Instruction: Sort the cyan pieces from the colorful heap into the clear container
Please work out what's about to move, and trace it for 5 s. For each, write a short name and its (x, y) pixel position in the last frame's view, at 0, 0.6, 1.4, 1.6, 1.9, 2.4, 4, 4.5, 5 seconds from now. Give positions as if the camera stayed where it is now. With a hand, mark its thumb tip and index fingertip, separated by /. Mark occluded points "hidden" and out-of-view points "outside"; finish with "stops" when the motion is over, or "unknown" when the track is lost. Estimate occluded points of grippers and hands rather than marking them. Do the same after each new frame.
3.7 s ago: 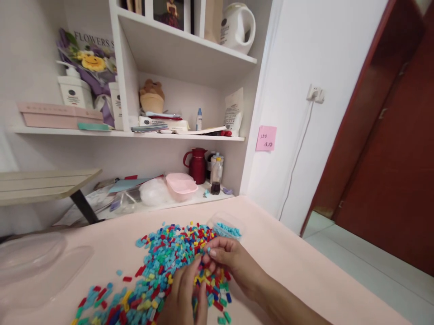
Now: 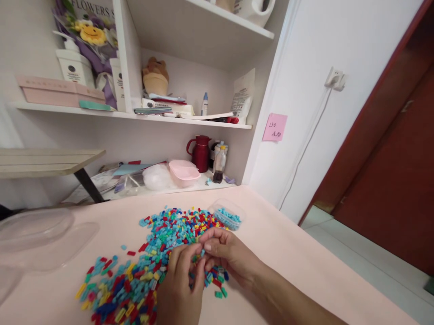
left hand: (200, 259)/(199, 247) (181, 255)/(186, 247) (200, 271)/(207, 251) (202, 274)/(209, 254) (200, 273)/(207, 255) (199, 263)/(205, 251) unknown
right hand: (205, 243)/(203, 240) (220, 219)/(216, 233) (222, 249)/(212, 244) (220, 251)/(211, 245) (221, 250)/(216, 248) (207, 257)/(209, 255) (267, 192)/(246, 188) (217, 233)/(206, 226) (208, 244)/(202, 253)

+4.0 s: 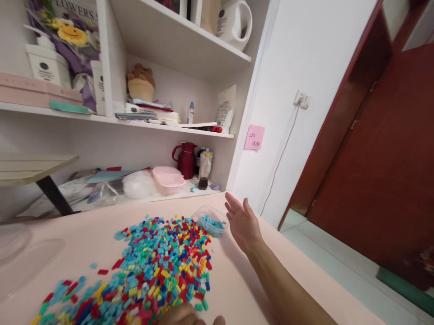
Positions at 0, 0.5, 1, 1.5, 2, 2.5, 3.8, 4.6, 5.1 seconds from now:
small bunch of cyan pieces: hidden hidden hidden hidden (190, 251) hidden hidden (203, 240) (203, 243)
right hand: (246, 199)/(228, 196) (199, 242)/(188, 235) (189, 255)/(183, 265) (197, 254)/(192, 255) (189, 249)/(191, 255) (195, 238)/(193, 241) (189, 263)/(184, 254) (202, 230)/(201, 230) (209, 218)/(195, 228)

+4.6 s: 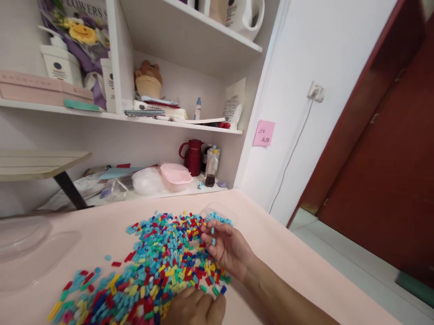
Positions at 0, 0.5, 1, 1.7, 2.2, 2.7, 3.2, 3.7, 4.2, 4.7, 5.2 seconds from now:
small bunch of cyan pieces: (213, 237) (213, 239) (249, 213) hidden hidden hidden hidden hidden hidden hidden hidden
right hand: (212, 227)/(211, 226) (219, 214)/(205, 224) (256, 199)/(252, 198) (210, 238)/(197, 233) (199, 260)/(187, 270) (208, 246)/(199, 244) (213, 246)/(203, 248) (214, 256)/(208, 254) (209, 253)/(205, 253) (221, 247)/(214, 246) (206, 252)/(197, 249)

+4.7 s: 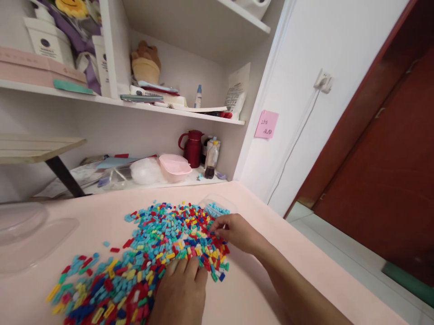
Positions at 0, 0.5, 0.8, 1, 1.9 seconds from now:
heap of colorful plastic pieces: (148, 257) (148, 257) (149, 261) (147, 258) (156, 254)
left hand: (192, 284)/(203, 283) (192, 275)/(204, 271) (143, 236)/(159, 229) (136, 231)/(150, 224) (137, 230)/(153, 221)
right hand: (219, 236)/(211, 235) (203, 240)/(194, 237) (195, 247)/(184, 232) (185, 272)/(173, 248) (193, 246)/(185, 227)

